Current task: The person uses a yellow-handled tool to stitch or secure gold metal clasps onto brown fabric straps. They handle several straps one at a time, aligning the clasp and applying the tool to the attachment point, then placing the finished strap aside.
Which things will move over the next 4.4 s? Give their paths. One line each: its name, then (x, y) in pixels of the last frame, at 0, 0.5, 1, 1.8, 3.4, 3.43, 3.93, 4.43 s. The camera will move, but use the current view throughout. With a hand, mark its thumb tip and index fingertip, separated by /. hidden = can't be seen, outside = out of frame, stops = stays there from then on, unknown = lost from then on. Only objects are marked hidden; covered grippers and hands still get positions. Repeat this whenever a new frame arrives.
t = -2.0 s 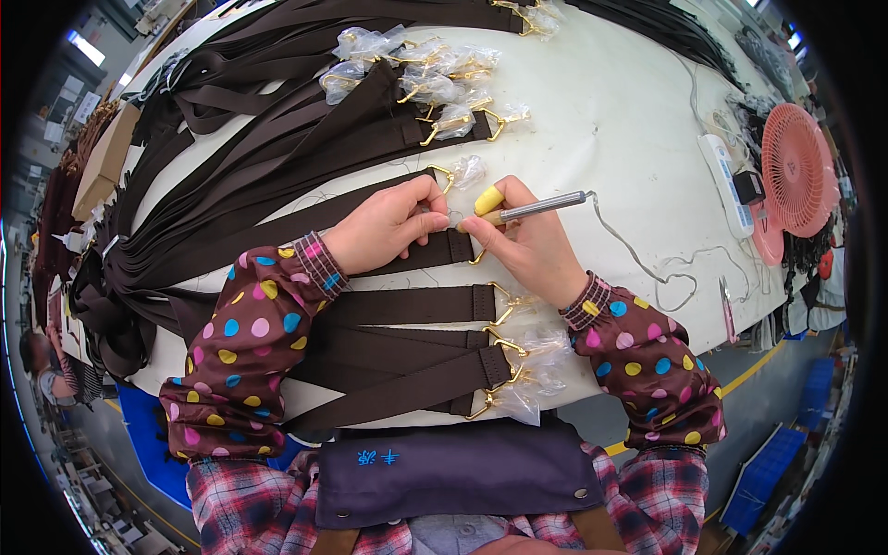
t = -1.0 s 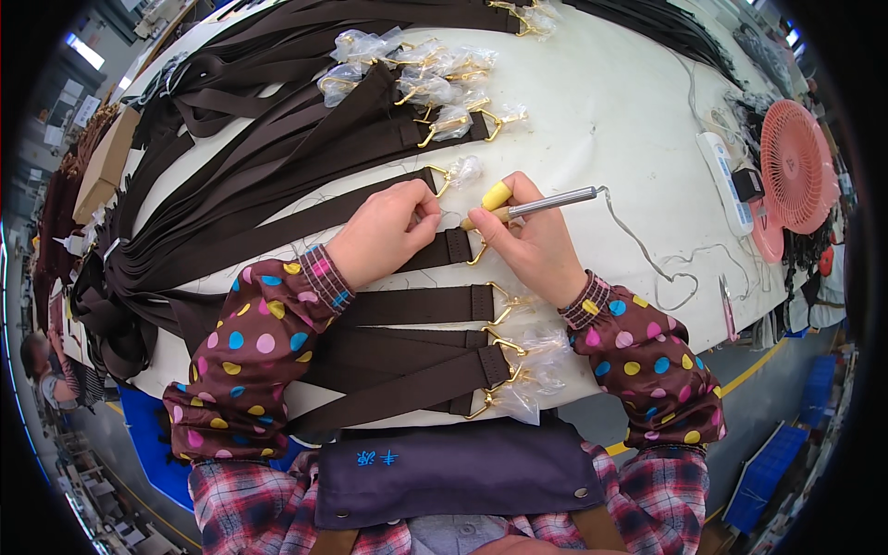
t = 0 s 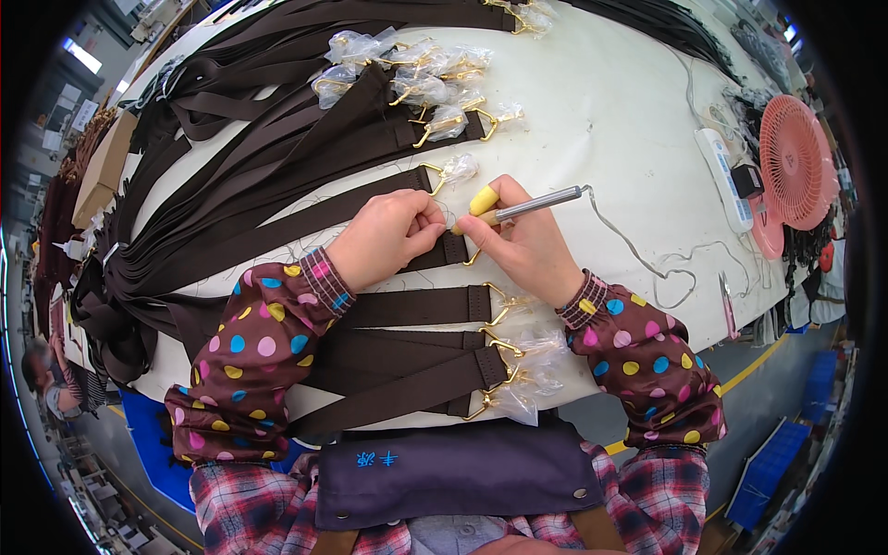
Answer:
corded metal heating pen: (527, 207) (524, 208) (523, 208) (535, 203) (518, 231) (518, 231) (514, 267) (539, 286)
brown strap with gold clasp: (423, 255) (422, 255) (421, 256) (420, 254) (432, 256) (431, 256) (399, 309) (380, 305)
brown strap with gold clasp: (326, 214) (326, 214) (326, 214) (326, 214) (326, 214) (326, 214) (326, 214) (366, 197)
left hand: (438, 232)/(431, 229) (438, 231)/(429, 229) (438, 229)/(427, 229) (442, 225)/(434, 224) (457, 248)/(433, 233) (457, 246)/(434, 235) (436, 329)/(434, 324) (387, 200)/(378, 174)
right hand: (459, 224)/(482, 215) (457, 224)/(481, 213) (456, 224)/(479, 213) (468, 213)/(490, 211) (480, 208)/(484, 195) (481, 207)/(486, 196) (473, 257)/(467, 252) (504, 271)/(524, 263)

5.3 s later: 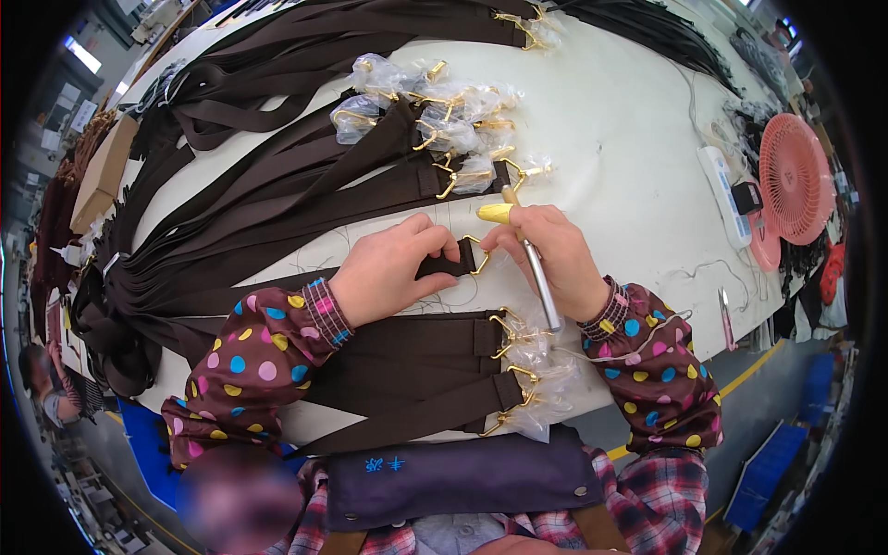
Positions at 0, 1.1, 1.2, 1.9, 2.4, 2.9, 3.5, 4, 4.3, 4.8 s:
corded metal heating pen: (534, 264) (533, 230) (533, 230) (533, 230) (530, 232) (536, 224) (530, 224) (535, 221) (530, 220) (524, 221)
right hand: (498, 241)/(494, 224) (476, 251)/(494, 244) (475, 250)/(494, 243) (473, 252)/(491, 245) (470, 253)/(489, 244) (471, 235)/(488, 228) (468, 234)/(487, 227) stops

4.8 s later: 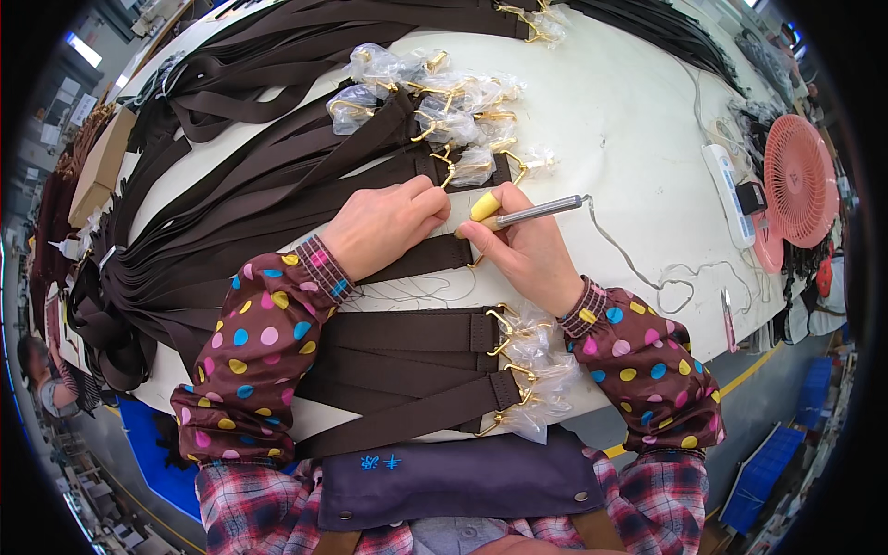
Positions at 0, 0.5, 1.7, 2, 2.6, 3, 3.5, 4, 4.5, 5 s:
corded metal heating pen: (524, 215) (523, 215) (527, 251) (549, 249) (536, 231) stops
left hand: (437, 223)/(433, 215) (435, 226)/(433, 217) (431, 260)/(426, 244) (422, 270)/(427, 258) (436, 257)/(428, 247) (437, 250)/(427, 241) (435, 250)/(425, 242) (436, 254)/(436, 236) (450, 260)/(450, 249) (447, 255)/(450, 245)
right hand: (462, 228)/(482, 221) (459, 228)/(481, 220) (496, 235)/(489, 215) (495, 236)/(490, 215) (474, 253)/(487, 240) (473, 250)/(491, 239) (471, 253)/(488, 240) (481, 245)/(497, 236) stops

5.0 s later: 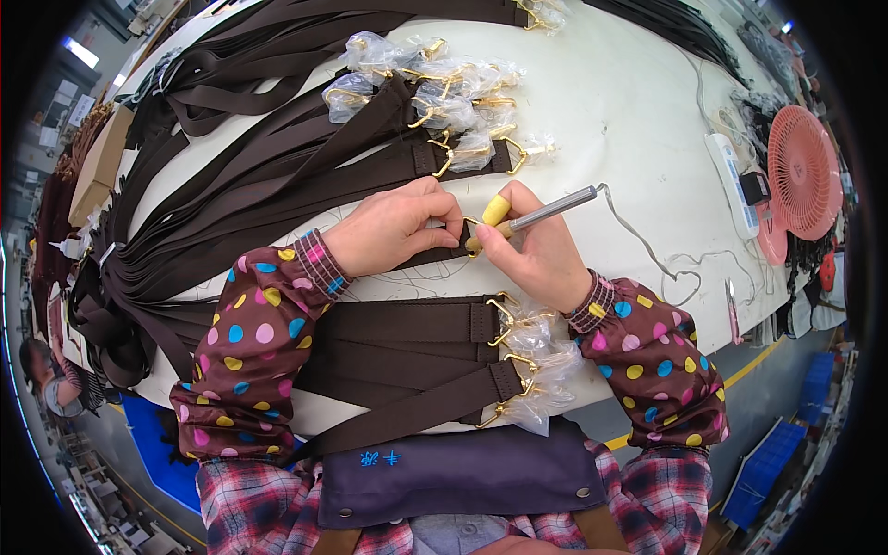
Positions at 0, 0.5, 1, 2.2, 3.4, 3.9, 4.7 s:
corded metal heating pen: (538, 215) (542, 212) (532, 205) (534, 203) (529, 251) (552, 301) (631, 225)
brown strap with gold clasp: (419, 254) (420, 250) (419, 251) (421, 250) (423, 244) (360, 313) hidden
small bunch of brown straps: (398, 359) (398, 359) (398, 359) (398, 359) (398, 359) (366, 362) (373, 290)
left hand: (446, 244)/(449, 234) (446, 224)/(438, 216) (443, 217)/(434, 211) (450, 216)/(438, 211) (441, 252)/(425, 222) (427, 444)/(445, 330) (373, 300)/(407, 252)
right hand: (476, 233)/(496, 222) (476, 223)/(492, 216) (471, 218)/(485, 209) (475, 212)/(491, 207) (499, 250)/(498, 227) (507, 319)/(516, 286) (597, 188)/(598, 187)

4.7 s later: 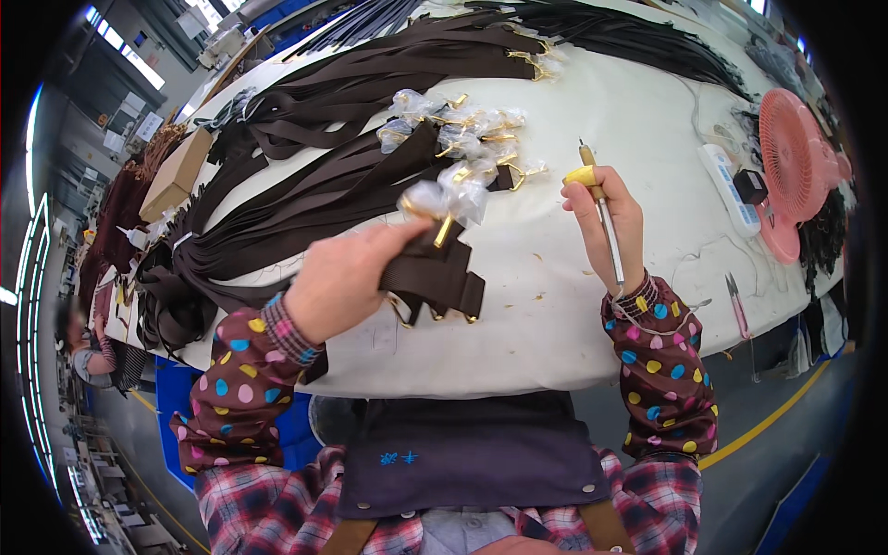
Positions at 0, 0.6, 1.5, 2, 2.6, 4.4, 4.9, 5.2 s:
corded metal heating pen: (602, 212) (608, 210) (602, 210) (618, 207) (646, 195) (635, 204) (636, 210) (631, 212)
small bunch of brown straps: (402, 264) (157, 217) (179, 266) stops
large bunch of brown straps: (333, 194) (333, 194) (333, 194) (333, 194) (333, 194) (341, 198) (346, 194) (357, 192)
loose thread scraps: (363, 257) (363, 257) (385, 286) hidden hidden hidden hidden hidden
left hand: (400, 265)/(425, 226) (120, 206)/(116, 166) (431, 274)/(409, 222) (261, 390)/(248, 364) (398, 417)/(450, 396) (333, 234)/(318, 211) (417, 130)/(391, 155) (384, 106)/(381, 130)
right hand: (567, 184)/(571, 186) (576, 188)/(577, 188) (573, 191)/(574, 190) (589, 184)/(589, 183) (622, 167)/(624, 158) (612, 185)/(613, 175) (612, 194)/(613, 183) (609, 199)/(608, 186)

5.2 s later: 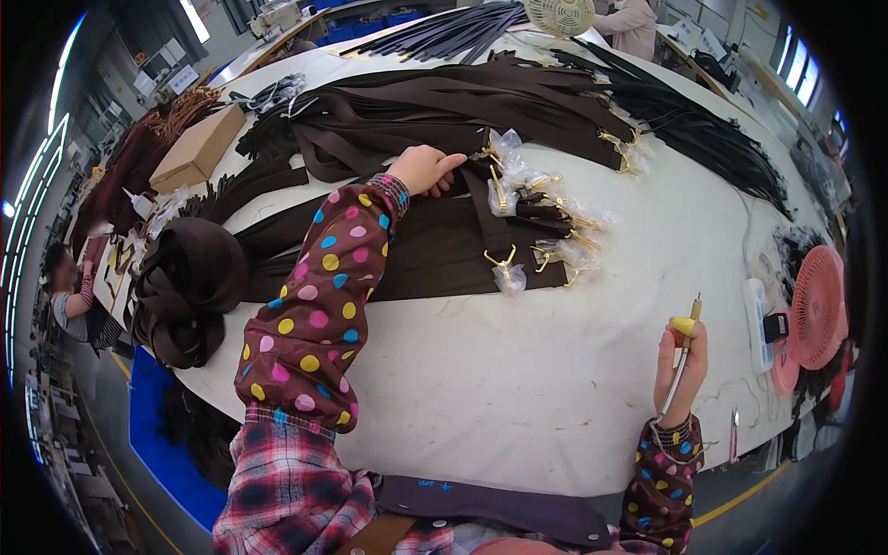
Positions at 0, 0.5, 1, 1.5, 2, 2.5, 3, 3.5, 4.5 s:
corded metal heating pen: (684, 355) (680, 361) (689, 363) (685, 349) (675, 357) (677, 355) (650, 349) (663, 344) (614, 349)
large bunch of brown straps: (409, 243) (416, 228) (424, 234) (397, 236) (432, 237) (437, 251) (413, 239) stops
brown strap with gold clasp: hidden hidden hidden hidden hidden hidden hidden (477, 198) (476, 340)
left hand: (464, 157)/(451, 180) (534, 205)/(518, 180) (433, 173)/(428, 167) (304, 302)/(287, 258) (446, 295)/(442, 245) (402, 306)/(416, 276) (470, 313)/(471, 250) (512, 229)/(502, 202) (510, 344)/(508, 341)
right hand: (669, 337)/(673, 326) (665, 340)/(672, 329) (673, 346)/(678, 336) (672, 335)/(674, 325) (660, 338)/(665, 325) (662, 331)/(668, 320) (633, 333)/(641, 318) (646, 327)/(653, 312) (584, 348)/(605, 321)

